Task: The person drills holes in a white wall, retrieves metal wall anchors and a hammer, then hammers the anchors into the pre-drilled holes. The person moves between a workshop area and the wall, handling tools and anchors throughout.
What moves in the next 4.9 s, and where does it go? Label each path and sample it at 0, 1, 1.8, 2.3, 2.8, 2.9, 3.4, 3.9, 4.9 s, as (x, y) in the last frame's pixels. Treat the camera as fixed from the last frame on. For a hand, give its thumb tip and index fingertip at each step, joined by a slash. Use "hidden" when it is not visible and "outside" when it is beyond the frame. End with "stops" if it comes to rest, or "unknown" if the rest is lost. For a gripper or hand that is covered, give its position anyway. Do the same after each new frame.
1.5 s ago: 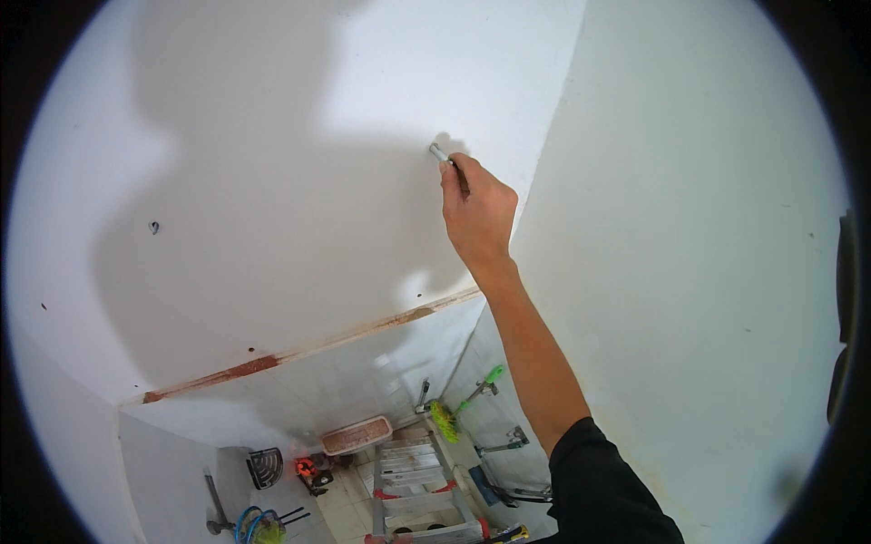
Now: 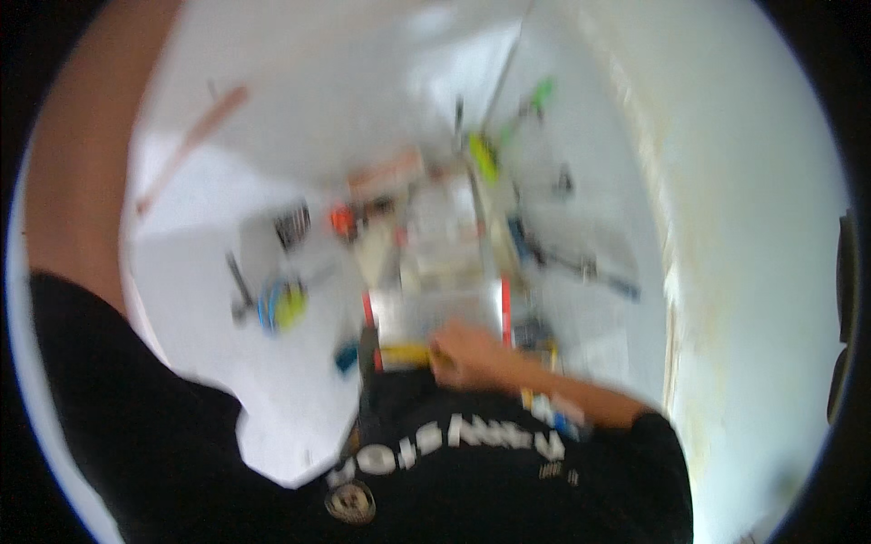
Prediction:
green-headed hammer with yellow handle: (411, 355) outside outside outside outside outside outside outside outside
right hand: (439, 373)/(438, 354) outside outside outside outside outside outside outside outside

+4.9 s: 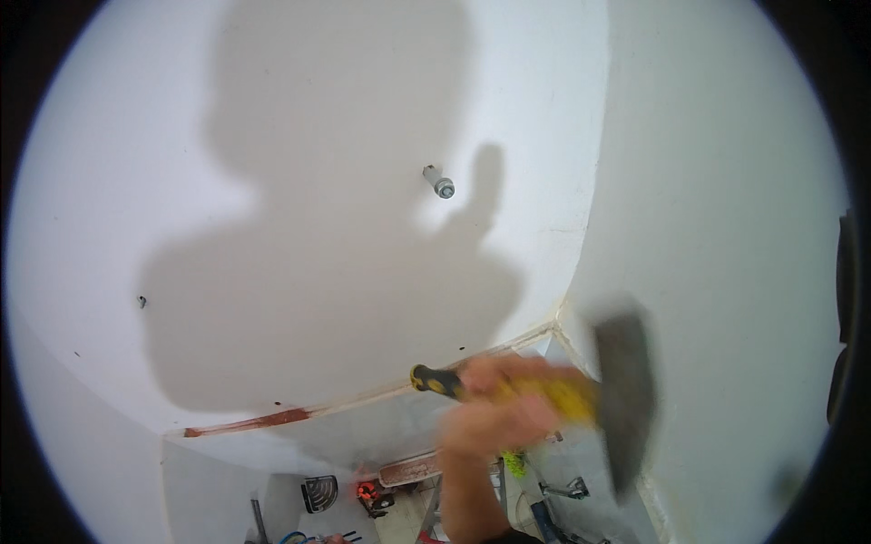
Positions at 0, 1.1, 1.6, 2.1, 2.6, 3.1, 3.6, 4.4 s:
green-headed hammer with yellow handle: (561, 396) (478, 252) (576, 452) (502, 260) (474, 320) (544, 384) (479, 262) (471, 254)
left hand: (337, 522)/(353, 540) outside outside outside outside outside outside outside
right hand: (500, 371)/(490, 323) (446, 254)/(455, 253) (539, 404)/(510, 371) (466, 283)/(478, 275) (434, 286)/(445, 300) (512, 339)/(488, 323) (469, 297)/(466, 312) (447, 248)/(454, 256)

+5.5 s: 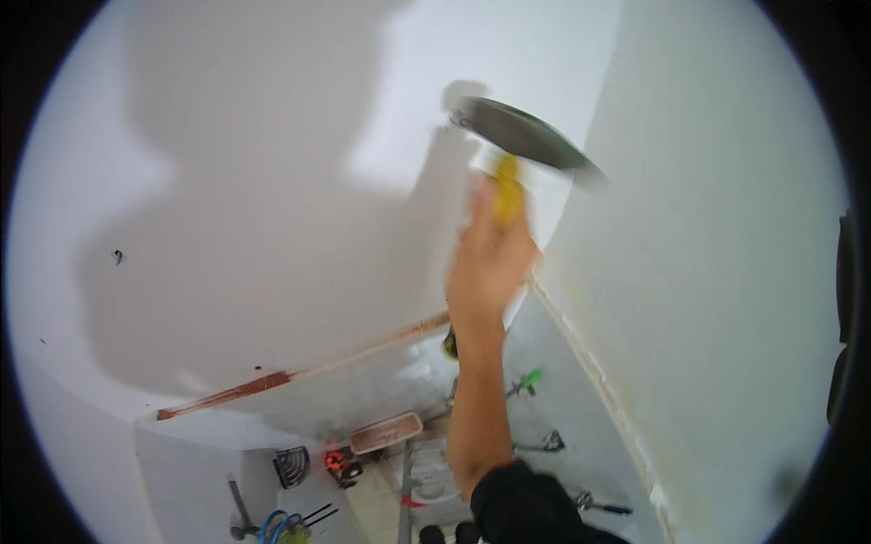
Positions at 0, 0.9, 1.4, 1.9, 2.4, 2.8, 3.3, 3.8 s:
green-headed hammer with yellow handle: (506, 194) (614, 318) (558, 244) outside outside outside outside hidden
right hand: (514, 242)/(508, 234) (550, 264)/(526, 262) (528, 217)/(513, 229) outside outside outside (458, 359)/(470, 358) (458, 123)/(474, 127)

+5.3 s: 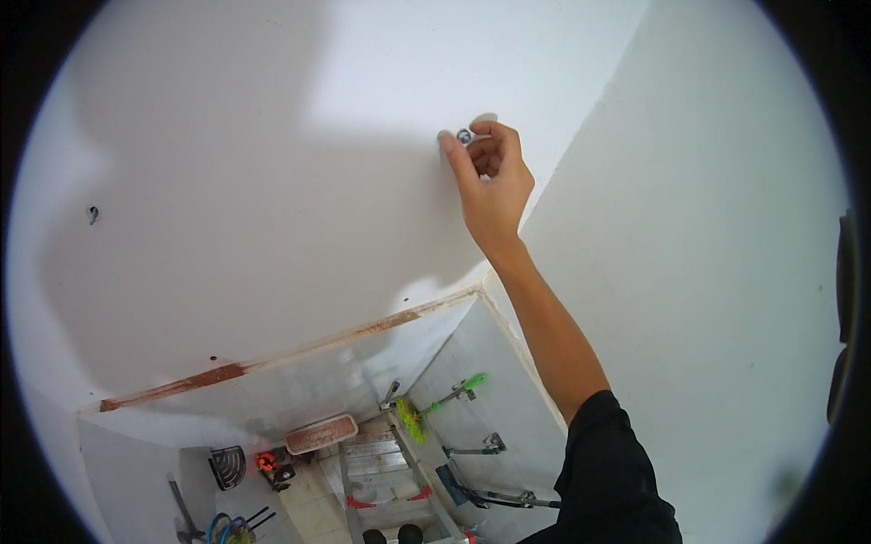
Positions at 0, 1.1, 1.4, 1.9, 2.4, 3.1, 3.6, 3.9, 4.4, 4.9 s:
left hand: outside outside outside outside outside (388, 471)/(395, 490) (406, 537)/outside outside outside outside
right hand: (451, 141)/(471, 130) (454, 139)/(466, 133) (456, 144)/(464, 137) (456, 145)/(472, 137) (461, 142)/(477, 127) (452, 140)/(469, 135) (444, 134)/(455, 134) (461, 132)/(470, 134) (475, 138)/(477, 131) (446, 137)/(453, 131)

